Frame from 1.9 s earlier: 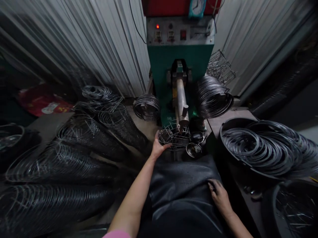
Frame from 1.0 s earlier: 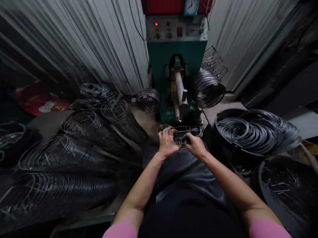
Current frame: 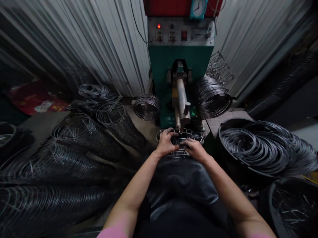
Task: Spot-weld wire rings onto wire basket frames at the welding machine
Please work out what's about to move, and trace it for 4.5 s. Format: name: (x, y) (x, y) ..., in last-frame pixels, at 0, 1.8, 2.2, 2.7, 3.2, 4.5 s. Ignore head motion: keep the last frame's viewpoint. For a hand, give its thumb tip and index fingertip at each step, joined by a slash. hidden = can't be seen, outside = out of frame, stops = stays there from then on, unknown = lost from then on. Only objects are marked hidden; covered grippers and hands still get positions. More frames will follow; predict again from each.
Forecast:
wire basket with welded rings: (181, 143) (176, 136) (178, 151) (181, 153) (183, 156) (177, 142)
left hand: (178, 147)/(178, 135) (172, 142)/(160, 130) (174, 158)/(167, 138) (182, 162)/(178, 141) (182, 163)/(178, 141) (179, 141)/(174, 125)
right hand: (185, 147)/(179, 145) (209, 161)/(207, 160) (198, 165)/(195, 158) (186, 156)/(185, 154) (186, 163)/(182, 160) (183, 140)/(179, 137)

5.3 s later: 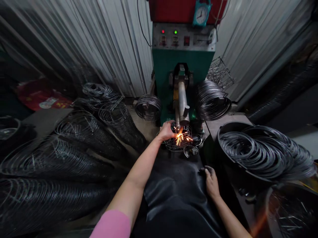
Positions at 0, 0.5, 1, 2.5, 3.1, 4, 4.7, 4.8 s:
wire basket with welded rings: (179, 137) (177, 135) (175, 148) (177, 143) (180, 138) (176, 137) (179, 151) (178, 152)
left hand: (179, 136)/(174, 121) (172, 142)/(163, 128) unknown
right hand: (206, 169)/(206, 167) (206, 168)/(205, 166) (191, 164)/(189, 155) (182, 146)/(178, 144) (195, 155)/(192, 153) (204, 159)/(202, 157) (184, 155)/(181, 151) (182, 157)/(179, 155)

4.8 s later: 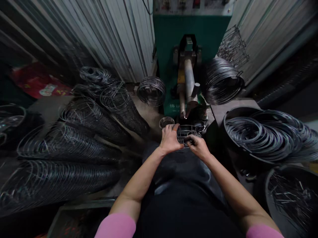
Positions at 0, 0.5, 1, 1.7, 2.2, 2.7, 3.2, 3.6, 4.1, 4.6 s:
wire basket with welded rings: (184, 136) (185, 135) (183, 129) (185, 124) (185, 124) (185, 129) (184, 128) (184, 128) (187, 127) (173, 138)
left hand: (182, 144)/(180, 124) (183, 141)/(180, 122) (184, 132)/(180, 115) (183, 124)/(178, 108) (183, 123)/(178, 108) (185, 131)/(180, 114) (183, 113)/(177, 118) (182, 110)/(178, 114) (170, 131)/(172, 130) (114, 164)/(116, 161)
right hand: (188, 141)/(184, 140) (188, 141)/(183, 138) (188, 131)/(183, 130) (197, 130)/(195, 127) (199, 156)/(196, 157) (200, 155)/(197, 156) (189, 112)/(189, 113) (190, 112)/(189, 114) (192, 114)/(194, 116) (179, 131)/(182, 130)

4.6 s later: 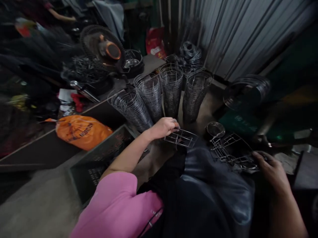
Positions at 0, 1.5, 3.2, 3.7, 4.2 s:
round wire grid basket frame: (179, 139) (228, 187) (220, 178) stops
thin wire ring: hidden hidden hidden (237, 100) (246, 98)
left hand: (180, 131)/(180, 131) (225, 175)/(225, 162) (235, 120)/(239, 111) (232, 117)/(234, 117) (239, 116)/(241, 116)
right hand: (253, 154)/(252, 155) (308, 213)/(305, 210) unknown

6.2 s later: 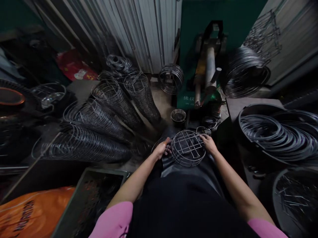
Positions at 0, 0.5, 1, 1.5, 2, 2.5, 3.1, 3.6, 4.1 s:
thin wire ring: (161, 148) (164, 147) (164, 146) (161, 143) hidden hidden (164, 145) (170, 116) (191, 130)
left hand: (169, 137)/(173, 141) (173, 142)/(174, 137) (172, 143)/(175, 138) (173, 161)/(173, 138) (174, 150)/(172, 138) (176, 142)/(175, 137) (177, 158)/(175, 137) (154, 112)/(156, 111) (176, 129)/(176, 125)
right hand: (199, 134)/(198, 136) (203, 145)/(202, 142) (200, 145)/(198, 142) (200, 150)/(199, 143) (205, 147)/(203, 144) (203, 147)/(200, 143) (201, 149)/(201, 143) (198, 142)/(193, 141) unknown

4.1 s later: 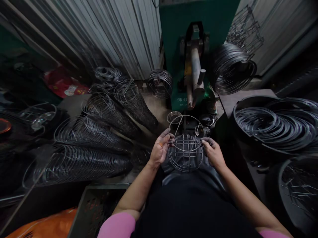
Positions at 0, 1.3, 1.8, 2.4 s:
thin wire ring: (186, 134) (186, 150) stops
left hand: (170, 136)/(171, 131) (180, 161)/(172, 142) (183, 165)/(172, 142) (179, 126)/(177, 131)

